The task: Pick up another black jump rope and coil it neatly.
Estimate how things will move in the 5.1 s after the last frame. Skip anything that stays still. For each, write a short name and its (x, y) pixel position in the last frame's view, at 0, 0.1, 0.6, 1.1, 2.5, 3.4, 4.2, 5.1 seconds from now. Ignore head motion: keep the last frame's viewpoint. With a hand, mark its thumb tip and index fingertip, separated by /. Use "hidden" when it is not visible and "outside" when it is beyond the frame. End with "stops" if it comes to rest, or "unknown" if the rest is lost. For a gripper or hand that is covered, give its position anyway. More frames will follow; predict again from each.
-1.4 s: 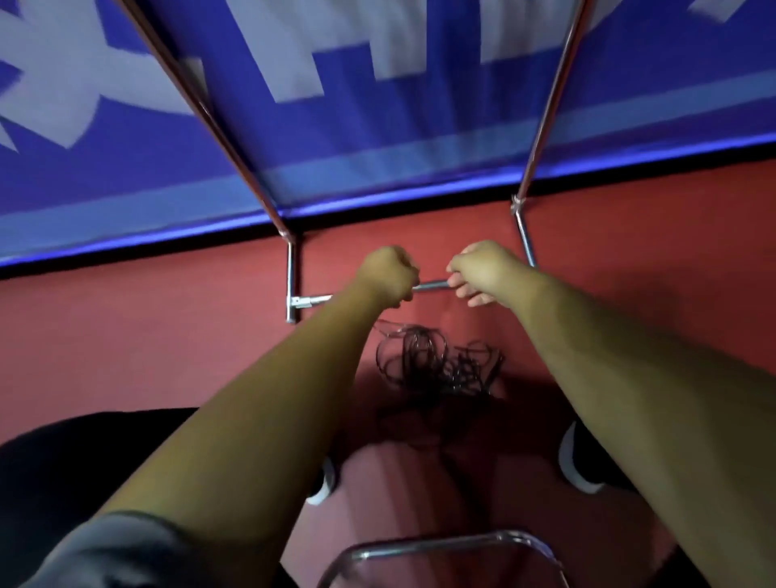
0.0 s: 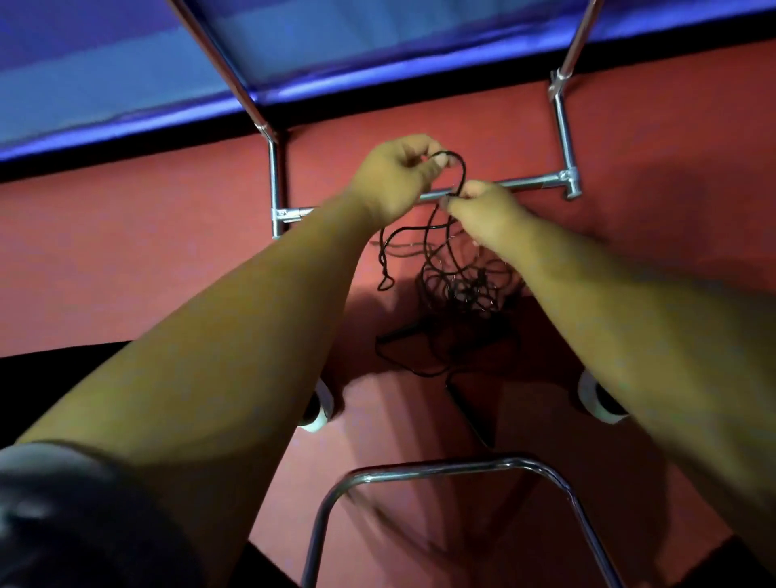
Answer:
black jump rope: (430, 242) (426, 226) (462, 96) (509, 90) outside (527, 39) (604, 44) (449, 113)
left hand: (436, 164)/(437, 173) (434, 110)/(439, 121) outside outside outside outside (572, 78)/(569, 103) outside
right hand: (442, 201)/(447, 209) (446, 192)/(460, 205) outside outside (552, 19)/(572, 27) (538, 11)/(539, 41) outside (443, 42)/(423, 78)

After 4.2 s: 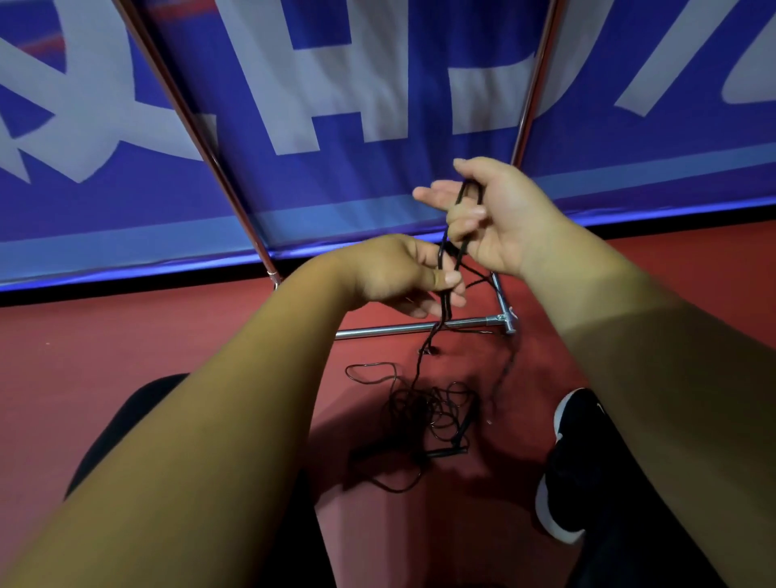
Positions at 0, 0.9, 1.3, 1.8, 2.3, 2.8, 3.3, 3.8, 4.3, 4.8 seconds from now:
black jump rope: (446, 279) (396, 295) (420, 304) (421, 272) (436, 264) (441, 274) (426, 281) (421, 289) (426, 268) (426, 259)
left hand: (455, 280)/(457, 289) (337, 181)/(364, 194) (423, 311)/(441, 309) (387, 182)/(402, 190) (407, 297)/(434, 292) (378, 195)/(389, 194) (377, 268)/(395, 266) (426, 262)/(426, 264) (387, 237)/(396, 241) (397, 219)/(408, 220)
right hand: (455, 173)/(436, 194) (396, 258)/(386, 272) (428, 187)/(415, 200) (384, 279)/(394, 285) (440, 177)/(425, 197) (455, 287)/(414, 281) (423, 220)/(403, 223) (448, 229)/(441, 235) (409, 266)/(399, 277) (385, 267)/(416, 271)

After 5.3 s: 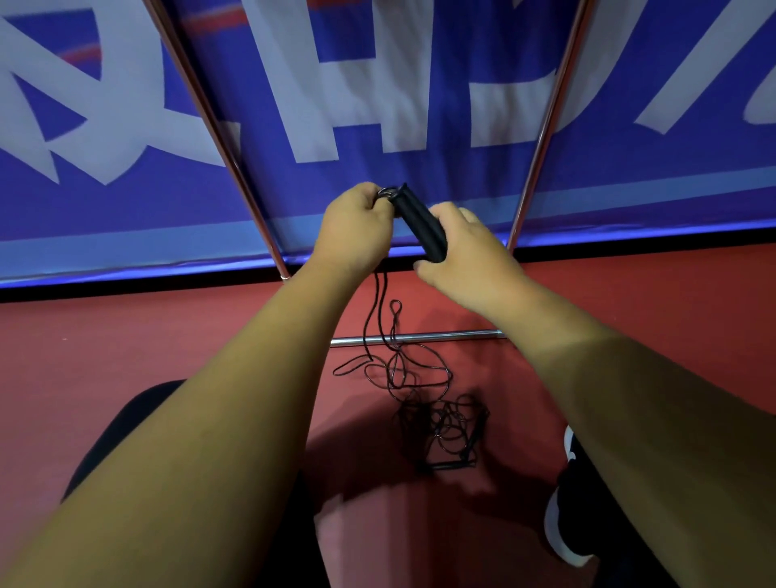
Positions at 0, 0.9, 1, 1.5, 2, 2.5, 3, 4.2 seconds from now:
black jump rope: (418, 230) (429, 227) (430, 228) (430, 229) (495, 166) (479, 179) (411, 291) (439, 276)
left hand: (380, 203)/(396, 216) (418, 201)/(421, 201) (417, 204)/(418, 199) (410, 205)/(401, 202) (442, 303)/(460, 303) (404, 255)/(399, 266) (396, 211)/(415, 230) (419, 277)/(417, 287)
right hand: (420, 264)/(426, 229) (389, 252)/(409, 241) (399, 257)/(409, 245) (407, 265)/(408, 253) (461, 185)/(438, 169) (445, 202)/(443, 194) (429, 333)/(401, 294) (456, 302)/(463, 306)

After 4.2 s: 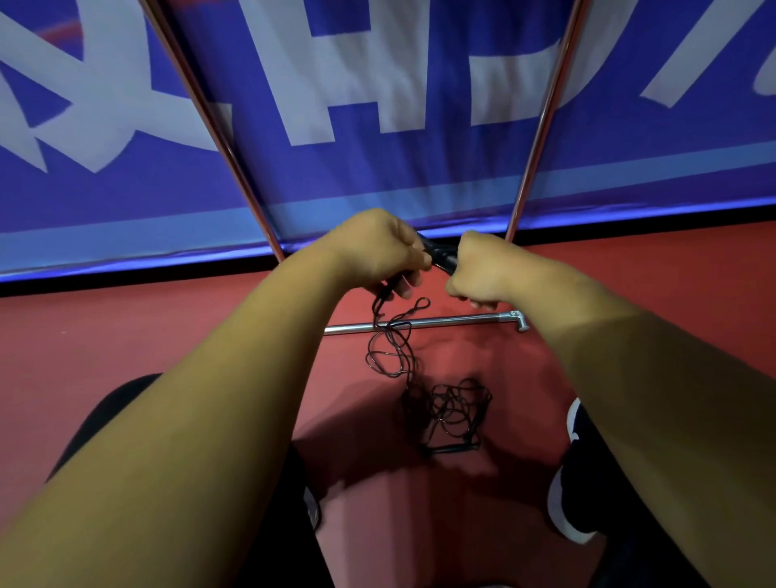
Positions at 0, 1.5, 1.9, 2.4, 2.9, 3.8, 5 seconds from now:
black jump rope: (441, 258) (450, 216) (462, 196) (474, 183) (445, 206) (417, 207) (448, 220)
left hand: (421, 260)/(420, 270) (412, 239)/(392, 267) (393, 321)/(416, 316) (366, 164)/(356, 163) (392, 289)/(376, 284) (426, 177)/(409, 195) (455, 209)/(439, 246)
right hand: (459, 285)/(466, 289) (444, 245)/(437, 237) (454, 227)/(446, 217) (460, 218)/(456, 204) (444, 235)/(430, 214) (404, 252)/(407, 220) (449, 259)/(451, 268)

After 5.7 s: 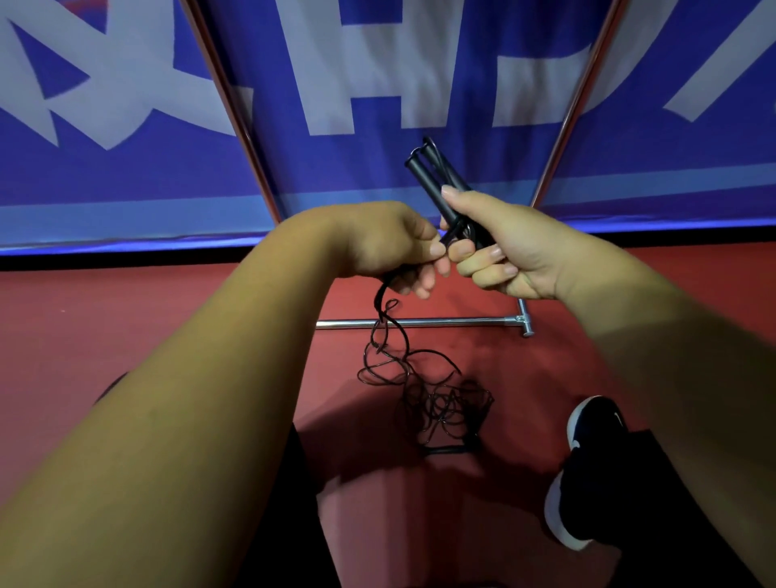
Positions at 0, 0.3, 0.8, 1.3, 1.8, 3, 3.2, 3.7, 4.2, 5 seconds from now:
black jump rope: (456, 209) (443, 214) (440, 298) (458, 328) (467, 286) (517, 184) (511, 189) (496, 205) (500, 211) (481, 221)
left hand: (437, 245)/(438, 271) (411, 267)/(414, 282) (429, 272)/(442, 265) (414, 293)/(441, 283) (436, 270)/(431, 267) (462, 240)/(447, 211) (432, 227)/(435, 217) (466, 211)/(464, 213) (480, 214)/(477, 245) (460, 255)/(447, 281)
right hand: (440, 198)/(445, 227) (438, 232)/(452, 236) (463, 329)/(439, 340) (476, 349)/(475, 360) (483, 313)/(483, 318) (504, 213)/(507, 215) (499, 219)/(504, 210) (493, 237)/(484, 222) (492, 242)/(486, 235) (470, 214)/(466, 226)

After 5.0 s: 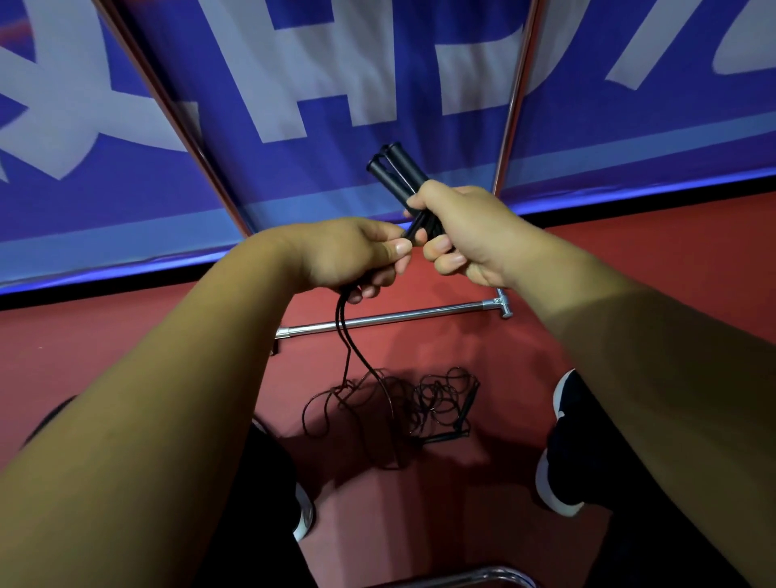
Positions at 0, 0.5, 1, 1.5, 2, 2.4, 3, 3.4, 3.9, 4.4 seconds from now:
black jump rope: (424, 209) (424, 192) (404, 244) (424, 280) (418, 270) (419, 243) (425, 237) (428, 222) (425, 221) (418, 227)
left hand: (408, 245)/(399, 271) (401, 236)/(396, 263) (391, 250)/(404, 255) (409, 243)/(422, 229) (375, 253)/(394, 244) (380, 290)/(389, 292) (417, 264)/(402, 278) (402, 217)/(392, 254) (408, 254)/(402, 284) (391, 257)/(386, 282)
right hand: (414, 203)/(412, 216) (424, 177)/(427, 194) (400, 249)/(394, 264) (420, 292)/(420, 293) (429, 289)/(429, 289) (421, 265)/(427, 272) (413, 250)/(408, 249) (405, 200)/(397, 231) (409, 207)/(420, 224) (412, 222)/(404, 235)

